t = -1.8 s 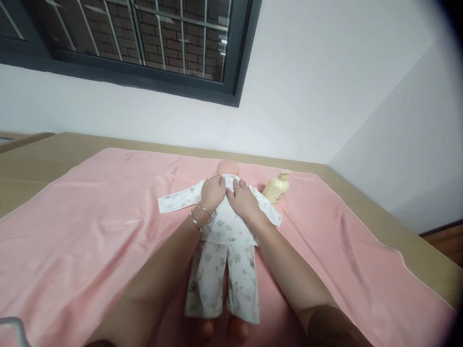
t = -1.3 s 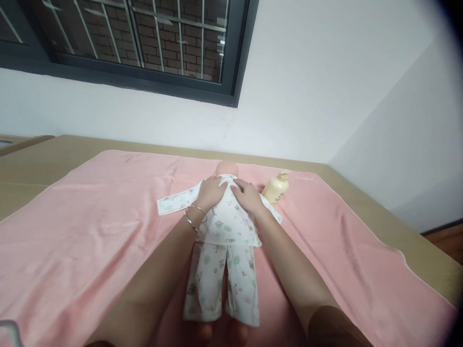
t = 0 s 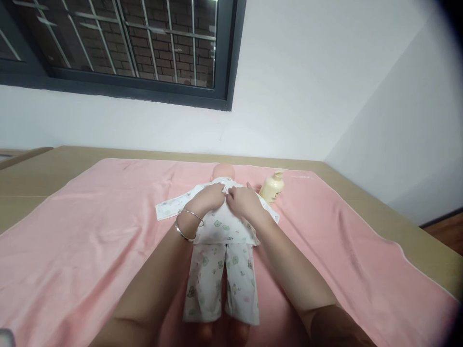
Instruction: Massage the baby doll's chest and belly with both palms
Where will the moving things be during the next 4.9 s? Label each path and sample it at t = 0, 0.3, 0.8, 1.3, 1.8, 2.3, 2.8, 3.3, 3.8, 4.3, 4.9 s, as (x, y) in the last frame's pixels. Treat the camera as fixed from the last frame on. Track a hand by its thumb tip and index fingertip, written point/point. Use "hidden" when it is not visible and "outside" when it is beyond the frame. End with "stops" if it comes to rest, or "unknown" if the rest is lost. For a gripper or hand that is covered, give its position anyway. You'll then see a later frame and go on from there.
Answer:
left hand: (223, 192)/(223, 193) (221, 185)/(219, 186) (223, 195)/(220, 195) (222, 187)/(217, 185) (223, 189)/(216, 184) (224, 192)/(225, 189) (220, 194)/(218, 188) (218, 184)/(218, 182) (221, 198)/(220, 197) (224, 188)/(217, 181) (226, 188)/(216, 180)
right hand: (228, 192)/(229, 197) (229, 188)/(227, 189) (229, 192)/(228, 193) (227, 189)/(229, 181) (224, 188)/(230, 181) (224, 187)/(226, 183) (228, 194)/(225, 187) (229, 189)/(230, 181) (225, 200)/(222, 195) (228, 188)/(230, 184) unknown

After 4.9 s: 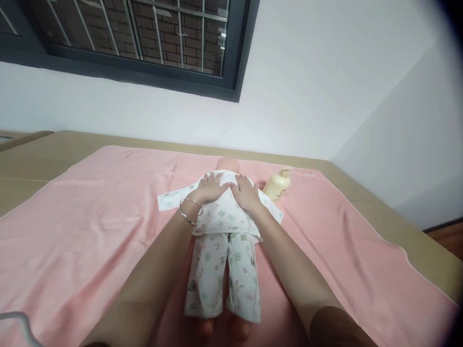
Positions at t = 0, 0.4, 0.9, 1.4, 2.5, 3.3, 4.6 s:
left hand: (230, 182)/(220, 173) (230, 182)/(220, 173) (229, 182)/(219, 173) (226, 193)/(225, 195) (226, 179)/(221, 174) stops

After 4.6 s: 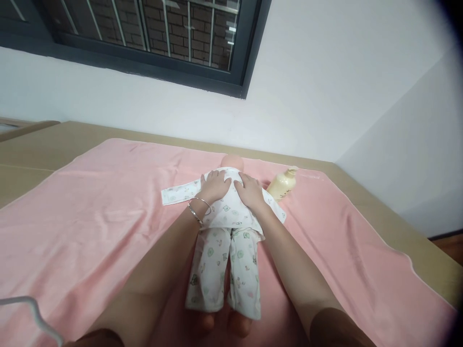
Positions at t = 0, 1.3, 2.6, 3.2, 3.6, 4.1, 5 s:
left hand: (229, 178)/(226, 171) (228, 177)/(227, 174) (226, 190)/(226, 189) (228, 192)/(226, 180) (230, 180)/(231, 179) (232, 177)/(228, 171) (230, 178)/(227, 172)
right hand: (236, 181)/(237, 173) (236, 181)/(237, 173) (236, 185)/(235, 192) (239, 182)/(237, 180) (237, 180)/(232, 182) (236, 179)/(238, 172) (236, 180)/(237, 173)

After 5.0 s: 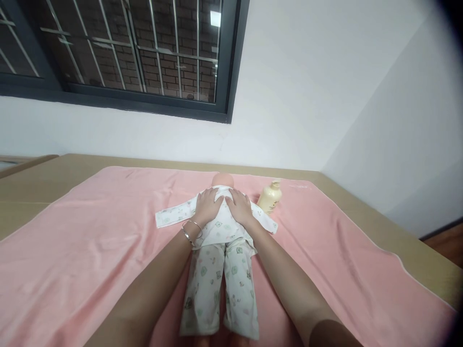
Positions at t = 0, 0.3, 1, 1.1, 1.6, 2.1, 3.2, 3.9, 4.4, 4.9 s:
left hand: (221, 196)/(219, 190) (221, 196)/(219, 190) (219, 196)/(218, 191) (219, 198)/(218, 192) (223, 208)/(221, 198) (221, 214)/(223, 203) (222, 203)/(213, 191) (221, 204)/(217, 190) stops
right hand: (227, 197)/(228, 190) (227, 197)/(228, 190) (227, 197)/(228, 190) (227, 198)/(227, 191) (228, 200)/(225, 199) (228, 206)/(225, 205) (226, 198)/(232, 190) (225, 201)/(224, 191) stops

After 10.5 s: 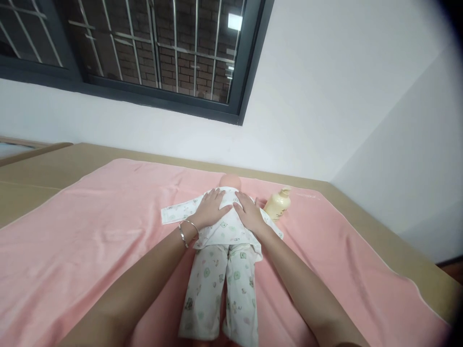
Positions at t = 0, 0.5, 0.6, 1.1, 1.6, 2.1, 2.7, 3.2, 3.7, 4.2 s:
left hand: (231, 205)/(226, 192) (227, 210)/(228, 206) (228, 206)/(228, 201) (224, 212)/(226, 200) (229, 207)/(224, 194) (231, 206)/(226, 194) (234, 207)/(225, 191) (226, 201)/(226, 192) (226, 200)/(227, 193) (226, 199)/(229, 195)
right hand: (235, 203)/(235, 193) (229, 214)/(227, 203) (232, 207)/(231, 198) (229, 213)/(224, 203) (230, 205)/(234, 194) (234, 202)/(233, 195) (236, 202)/(235, 192) (237, 204)/(237, 189) (228, 212)/(229, 195) (230, 212)/(233, 195)

